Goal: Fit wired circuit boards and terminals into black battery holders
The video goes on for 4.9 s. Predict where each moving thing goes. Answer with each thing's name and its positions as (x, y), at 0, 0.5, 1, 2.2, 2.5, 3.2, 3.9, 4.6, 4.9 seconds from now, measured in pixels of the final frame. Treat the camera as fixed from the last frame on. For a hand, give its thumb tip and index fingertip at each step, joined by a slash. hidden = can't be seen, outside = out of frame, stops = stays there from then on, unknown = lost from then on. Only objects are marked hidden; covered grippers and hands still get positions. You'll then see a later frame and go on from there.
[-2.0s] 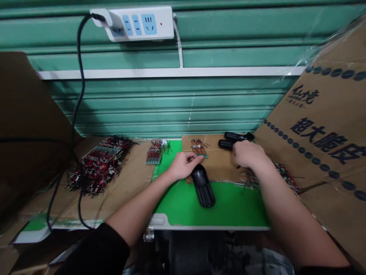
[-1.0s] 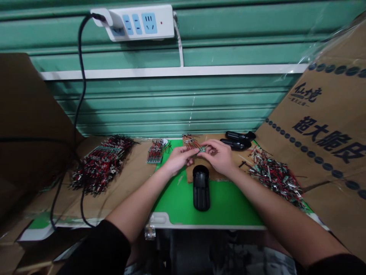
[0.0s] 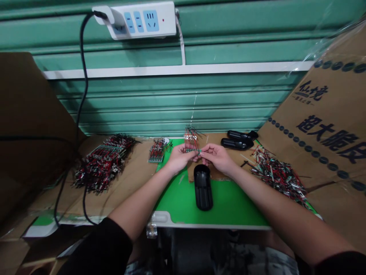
left hand: (202, 152)/(195, 150) (202, 154)/(195, 150) (200, 155)/(196, 150) (200, 155)/(194, 154) (199, 152)/(193, 150) (192, 156)/(191, 154) (200, 149)/(197, 151) (199, 148)/(195, 151) (198, 152)/(195, 153)
right hand: (199, 154)/(202, 153) (197, 155)/(203, 155) (196, 155)/(202, 156) (198, 156)/(201, 156) (204, 156)/(203, 152) (209, 156)/(210, 158) (200, 154)/(202, 154) (201, 150)/(201, 152) (203, 146)/(204, 147)

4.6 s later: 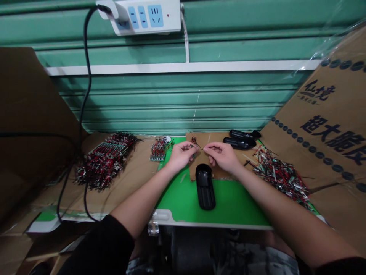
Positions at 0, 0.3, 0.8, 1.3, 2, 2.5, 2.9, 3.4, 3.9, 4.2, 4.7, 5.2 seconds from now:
black battery holder: (205, 186) (205, 186) (205, 186) (205, 186) (205, 186) (196, 182) (190, 151) (196, 156) (197, 157) (198, 158) stops
single wired circuit board: (201, 149) (203, 146) (202, 149) (203, 148) (204, 149) (213, 140) (210, 143) (207, 150) (206, 152) (206, 153) (206, 156) (205, 156)
left hand: (202, 147)/(197, 149) (201, 151)/(197, 152) (203, 146)/(200, 147) (204, 148)/(200, 149) (204, 148)/(197, 144) (207, 169)/(201, 169) (191, 134)/(195, 144) (197, 152)/(196, 147) (200, 153)/(198, 147) (201, 154)/(199, 147) (200, 152)/(200, 144) (201, 154)/(201, 145)
right hand: (203, 149)/(204, 151) (206, 145)/(206, 146) (201, 152)/(200, 152) (206, 148)/(205, 147) (205, 150)/(203, 152) (212, 140)/(210, 138) (207, 145)/(206, 141) (202, 152)/(200, 148) (200, 155)/(198, 152) (200, 156)/(199, 154) (201, 153)/(204, 156) (201, 155)/(205, 162)

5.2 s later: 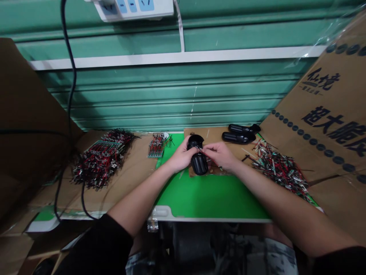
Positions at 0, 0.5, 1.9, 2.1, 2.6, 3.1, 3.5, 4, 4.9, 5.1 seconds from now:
black battery holder: (198, 155) (199, 156) (200, 159) (203, 164) (204, 167) (203, 161) (204, 161) (202, 158) (208, 141) (209, 141)
left hand: (199, 150)/(199, 141) (200, 150)/(201, 142) (207, 160)/(203, 146) (209, 161)/(208, 150) (209, 159)/(208, 152) (201, 148)/(205, 149) (201, 145)/(205, 148) (202, 148)/(202, 149) (191, 146)/(192, 146) (188, 146)/(188, 144)
right hand: (199, 151)/(203, 157) (198, 150)/(204, 159) (208, 142)/(207, 140) (204, 145)/(204, 144) (201, 148)/(202, 146) (204, 145)/(203, 146) (207, 145)/(202, 146) (201, 154)/(198, 148) (203, 154)/(205, 134) (205, 155)/(206, 134)

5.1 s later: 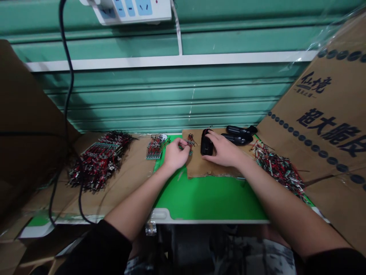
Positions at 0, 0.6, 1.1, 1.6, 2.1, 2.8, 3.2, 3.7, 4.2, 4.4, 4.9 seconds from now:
black battery holder: (207, 143) (206, 134) stops
strip of wired circuit boards: (189, 141) (186, 144) (189, 138) (197, 138) (199, 138) (198, 138) (198, 139) (197, 140) (196, 140) (197, 139) (183, 135)
left hand: (187, 147)/(187, 146) (192, 151)/(183, 148) (194, 143)/(186, 143) (202, 151)/(194, 145) (201, 153)/(193, 147) (198, 153)/(193, 146) (198, 153)/(193, 147) (199, 153)/(192, 149) (201, 151)/(193, 148) (200, 149)/(193, 147) (189, 142)/(183, 141)
right hand: (204, 156)/(204, 136) (208, 145)/(206, 135) (201, 147)/(201, 148) (199, 148)/(200, 153) (198, 151)/(202, 153) (197, 151)/(201, 151) (197, 152)/(201, 151) (198, 153)/(201, 151) (199, 150)/(203, 150) stops

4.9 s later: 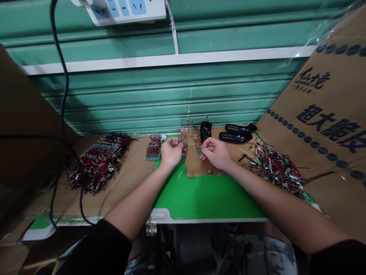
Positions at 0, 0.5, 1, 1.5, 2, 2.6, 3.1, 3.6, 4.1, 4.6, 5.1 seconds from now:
strip of wired circuit boards: (181, 135) (185, 133) (181, 133) (182, 134) (183, 139) (179, 138) (179, 138) (184, 140) (188, 143) (185, 141) (185, 144)
short strip of wired circuit boards: (197, 143) (197, 149) (198, 147) (208, 136) (212, 135) (202, 142) (197, 150) (198, 156) (197, 160) (194, 160) (196, 166)
left hand: (188, 142)/(182, 140) (191, 140)/(183, 138) (186, 140)/(180, 139) (181, 141)/(179, 139) (180, 148)/(177, 144) (194, 140)/(181, 143) (194, 144)/(182, 142) (200, 150)/(188, 145) (201, 153)/(188, 148) (197, 149)/(188, 144) (185, 140)/(182, 147)
right hand: (199, 150)/(203, 149) (200, 154)/(199, 151) (201, 151)/(201, 149) (211, 135)/(214, 137) (217, 129)/(217, 133) (209, 136)/(206, 139) (197, 150)/(201, 149) (200, 142)/(202, 145) (203, 139)/(208, 146) (200, 162)/(195, 158) (200, 163)/(197, 166)

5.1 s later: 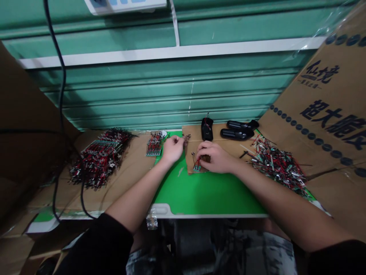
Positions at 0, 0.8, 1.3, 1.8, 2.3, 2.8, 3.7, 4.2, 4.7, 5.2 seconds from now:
strip of wired circuit boards: (185, 140) (171, 137) stops
short strip of wired circuit boards: (197, 163) (198, 150) (199, 139) (203, 136) (203, 138) (201, 141) (202, 140) (183, 131) (193, 139) (194, 139)
single wired circuit board: hidden hidden hidden hidden hidden hidden hidden (198, 150) (199, 158) (199, 148)
left hand: (186, 137)/(183, 143) (186, 142)/(183, 143) (202, 145)/(198, 143) (202, 144)/(200, 141) (200, 145)/(197, 146) (198, 146)/(196, 146) (200, 146)/(196, 147) (185, 134)/(181, 137) (193, 143)/(192, 146) (188, 129)/(195, 141)
right hand: (200, 160)/(197, 163) (204, 144)/(199, 146) (207, 140)/(205, 134) (202, 144)/(203, 146) (204, 144)/(205, 146) (201, 145)/(204, 148) (201, 147)/(204, 149) (201, 163)/(203, 165) (210, 167)/(217, 168) (203, 152)/(205, 151)

